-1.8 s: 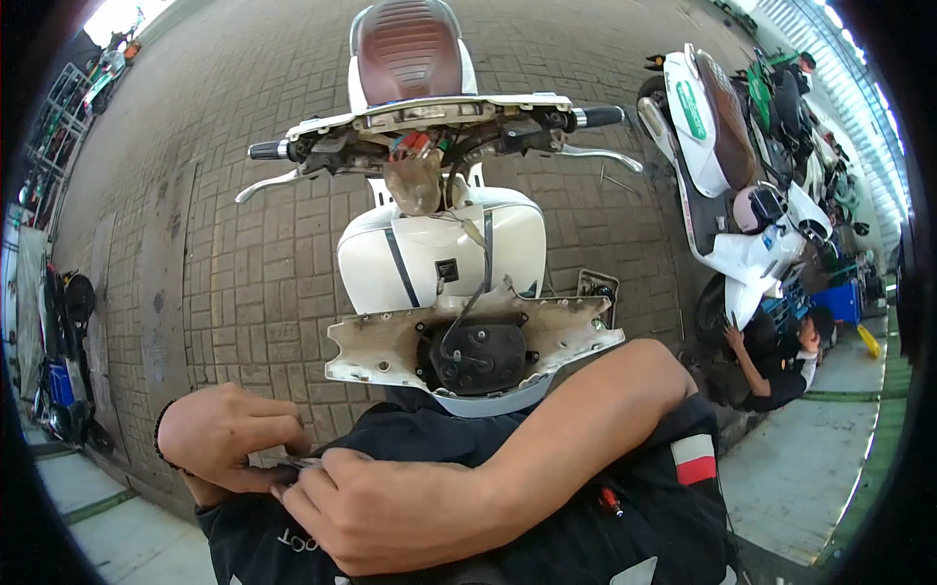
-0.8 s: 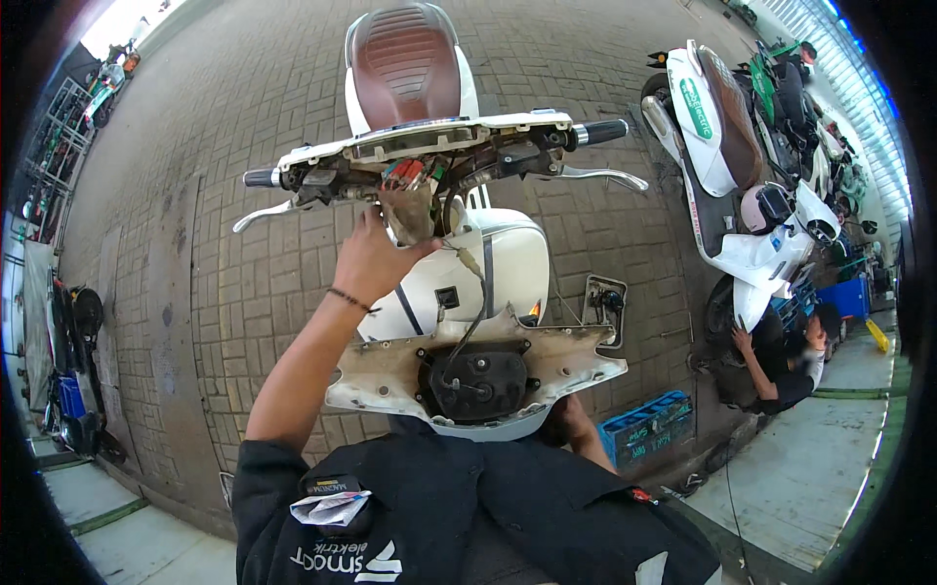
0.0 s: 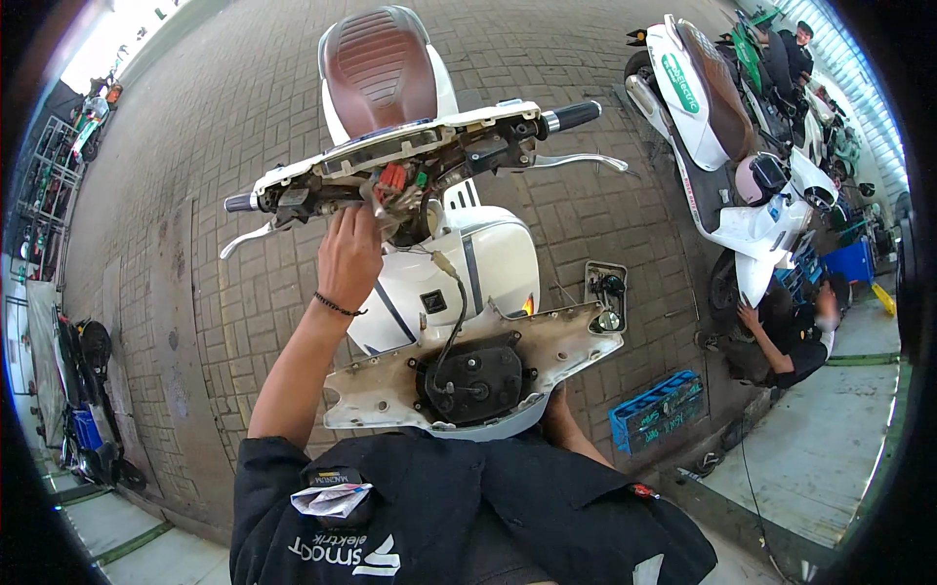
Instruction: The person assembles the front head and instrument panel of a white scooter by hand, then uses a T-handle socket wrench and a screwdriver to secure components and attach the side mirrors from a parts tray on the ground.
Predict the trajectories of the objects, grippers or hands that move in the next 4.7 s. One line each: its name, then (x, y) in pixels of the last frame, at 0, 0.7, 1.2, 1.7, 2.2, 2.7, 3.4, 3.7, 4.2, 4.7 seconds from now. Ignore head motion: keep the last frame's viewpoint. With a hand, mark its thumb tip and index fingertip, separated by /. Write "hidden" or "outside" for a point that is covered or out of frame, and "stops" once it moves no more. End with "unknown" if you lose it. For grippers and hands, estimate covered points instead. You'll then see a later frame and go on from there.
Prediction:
wiring bundle in translucent plastic sleeve: (392, 197) (407, 191) (426, 189) (416, 197) (396, 200) (406, 185) (422, 191) (418, 189) (421, 187) (415, 173)
left hand: (371, 230)/(368, 209) (385, 208)/(393, 167) (417, 197)/(426, 158) (410, 226)/(421, 168) (404, 234)/(364, 206) (399, 210)/(374, 177) (418, 213)/(409, 167) (416, 207)/(402, 163) (430, 227)/(403, 176) (416, 197)/(422, 166)
right hand: (548, 374)/(530, 360) (553, 370)/(531, 361) (547, 369)/(535, 360) (531, 364)/(513, 356) (527, 361)/(508, 366) (521, 369)/(505, 365) (537, 365)/(510, 369) (532, 359)/(508, 360) (534, 348)/(508, 353) (540, 350)/(511, 353)

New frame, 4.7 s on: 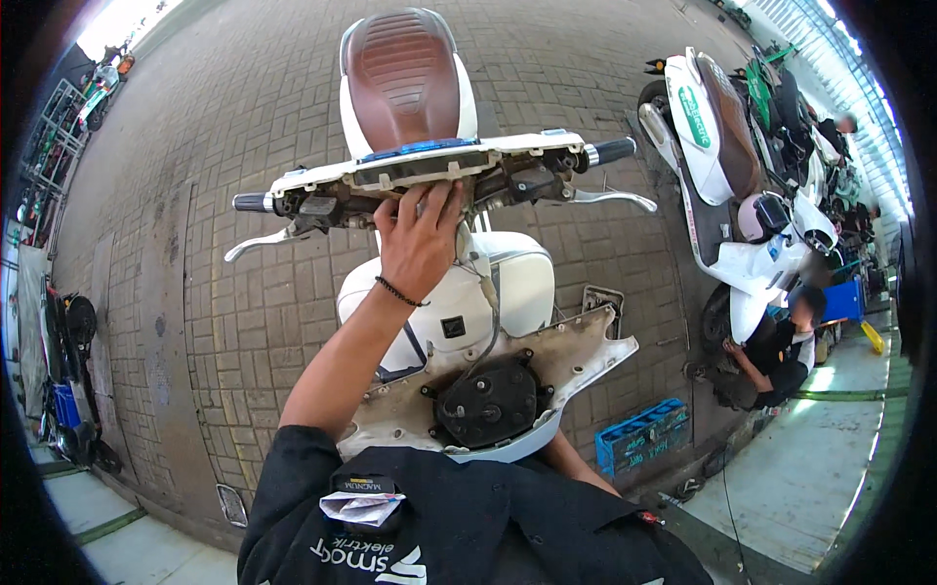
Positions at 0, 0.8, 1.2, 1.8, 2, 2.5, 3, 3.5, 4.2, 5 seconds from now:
white front handlebar cover with headlight: (488, 398) (481, 388) (479, 388) (483, 376) (484, 374) (480, 329) (476, 325) (473, 325) (463, 322) (448, 325)
wiring bundle in translucent plastic sleeve: (457, 197) (434, 210) (432, 202) (426, 205) (430, 206) (436, 206) (451, 195) (439, 193) (416, 205) (419, 231)
left hand: (447, 219)/(458, 188) (418, 266)/(442, 229) (417, 242)/(436, 219) (415, 255)/(432, 221) (418, 255)/(436, 226) (408, 257)/(431, 226) (433, 251)/(439, 235) (443, 236)/(456, 227) (464, 260)/(474, 247) (388, 225)/(434, 208)
right hand: (545, 376)/(513, 376) (552, 377)/(514, 375) (538, 381)/(511, 379) (541, 371)/(517, 365) (542, 369)/(517, 362) (579, 326)/(538, 314) (579, 321)/(531, 309) (576, 323)/(531, 312) (561, 322)/(518, 312) (558, 306)/(508, 300)

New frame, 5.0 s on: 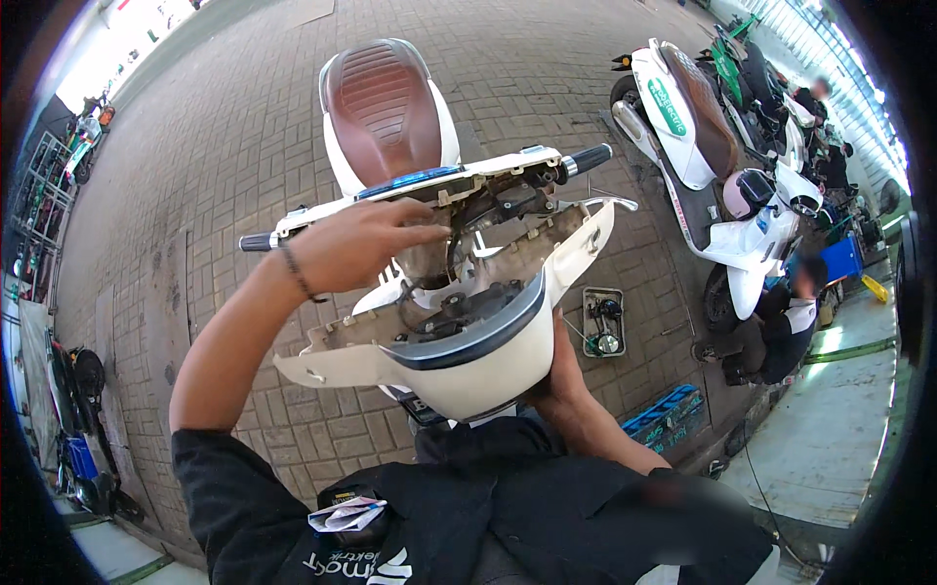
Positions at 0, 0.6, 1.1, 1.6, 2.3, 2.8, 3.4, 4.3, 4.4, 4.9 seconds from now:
white front handlebar cover with headlight: (461, 339) (466, 331) (449, 268) (448, 267) (435, 256) (433, 251) (434, 245) (441, 273) (441, 272) (465, 263)
left hand: (397, 252)/(438, 232) (320, 337)/(284, 308) (312, 278)/(285, 273) (319, 288)/(292, 276) (321, 288)/(289, 276) (334, 281)/(291, 270) (413, 332)/(355, 288) (378, 296)/(335, 281) (382, 298)/(340, 282) (401, 300)/(359, 290)
right hand: (561, 308)/(515, 309) (571, 314)/(523, 310) (527, 296)/(540, 280) (524, 285)/(530, 272) (503, 288)/(517, 268) (505, 276)/(516, 268) (497, 268)/(520, 244) (510, 237)/(530, 214) (516, 228)/(525, 208) (515, 213)/(522, 184)

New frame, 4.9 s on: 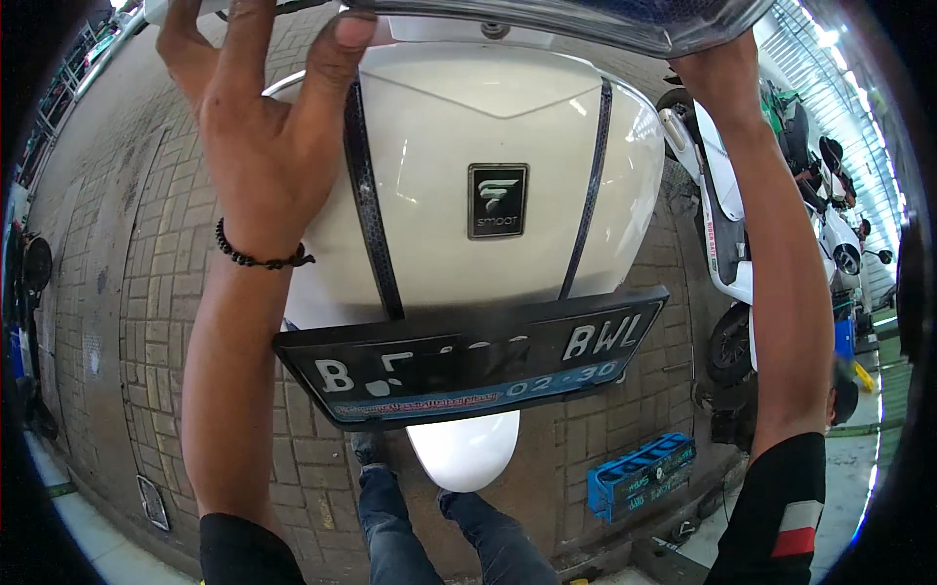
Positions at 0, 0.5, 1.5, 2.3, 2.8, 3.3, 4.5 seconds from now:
white front handlebar cover with headlight: (542, 18) outside outside hidden outside outside outside
left hand: (350, 27)/outside (370, 35)/outside (184, 15)/outside unknown
right hand: (637, 14)/outside (652, 74)/outside outside unknown

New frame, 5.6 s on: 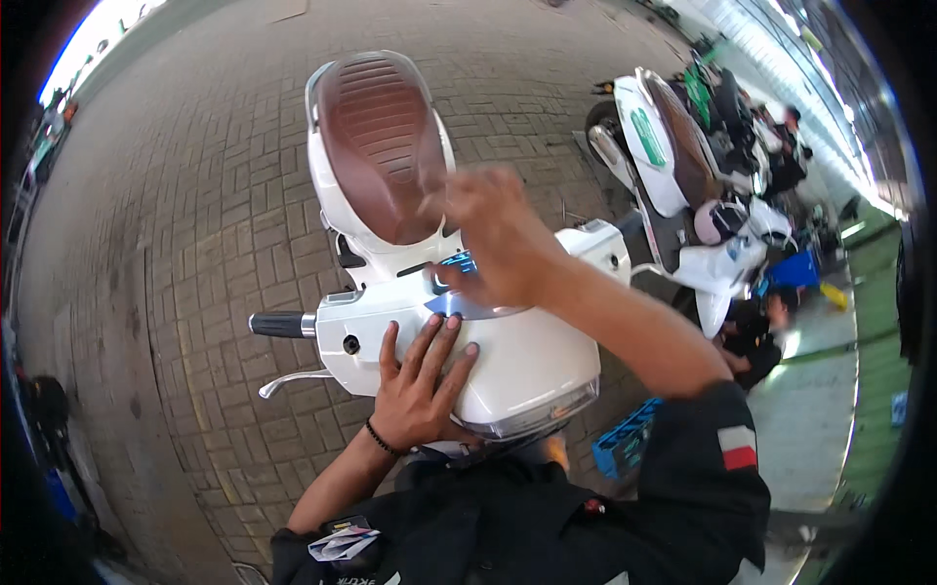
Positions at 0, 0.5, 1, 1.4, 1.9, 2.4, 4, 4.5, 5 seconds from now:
white front handlebar cover with headlight: (505, 358) (493, 346) (502, 345) (492, 338) (497, 343) (505, 336) (412, 317) (526, 310) (526, 310)
left hand: (486, 443)/(465, 349) (480, 442)/(447, 343) (479, 438)/(444, 347) (455, 429)/(423, 351) (407, 364)/(350, 301) (397, 352)/(345, 292) (238, 262)/(240, 222) (280, 352)/(238, 321) (570, 440)/(563, 433)
right hand: (430, 271)/(426, 213) (723, 316)/(749, 308) (659, 297)/(672, 280) (644, 268)/(647, 261) (641, 265)/(633, 249) (593, 415)/(656, 346) (536, 481)/(542, 473) (584, 505)/(589, 499) (615, 478)/(616, 478)

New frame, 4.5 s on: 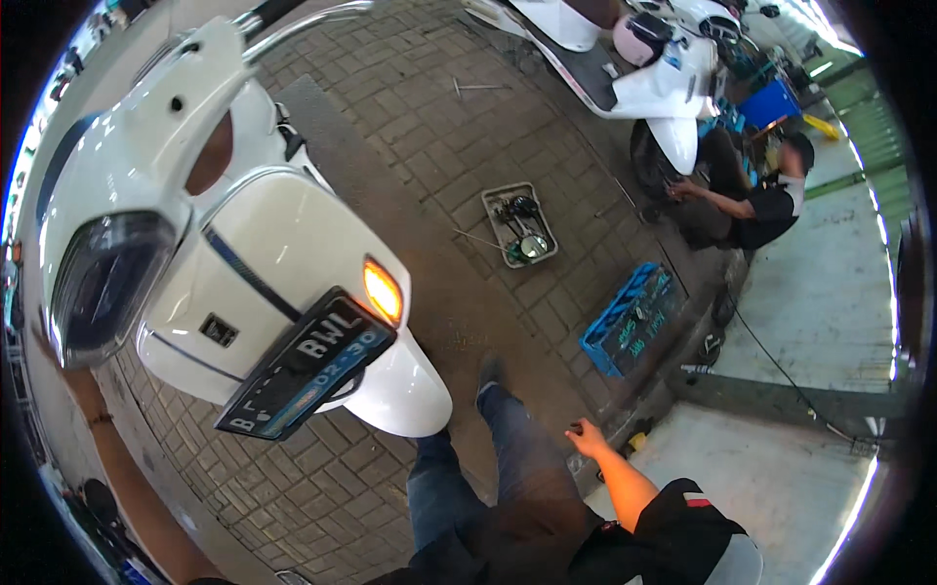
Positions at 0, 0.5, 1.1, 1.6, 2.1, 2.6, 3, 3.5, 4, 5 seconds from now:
long screwdriver with green and black handle: (498, 247) (498, 247) (498, 247) (498, 247) (495, 256) (531, 229) (564, 233) (565, 236) (523, 232) (518, 221)
left hand: (69, 337)/(46, 324) (410, 369)/(359, 361) (506, 321)/(492, 314) (506, 272)/(498, 269) (535, 275)/(527, 273) (504, 234)/(498, 239) (508, 248)/(501, 248) (502, 252)/(499, 250) (480, 283)/(473, 285) (528, 286)/(519, 302)
right hand: (566, 436)/(575, 424) (607, 389)/(612, 387) (611, 327)/(613, 323) (540, 278)/(545, 272) (505, 264)/(503, 257) (537, 251)/(540, 248) (557, 254)/(557, 256) (559, 273)/(561, 271) (523, 268)/(518, 258) (601, 311)/(604, 311)

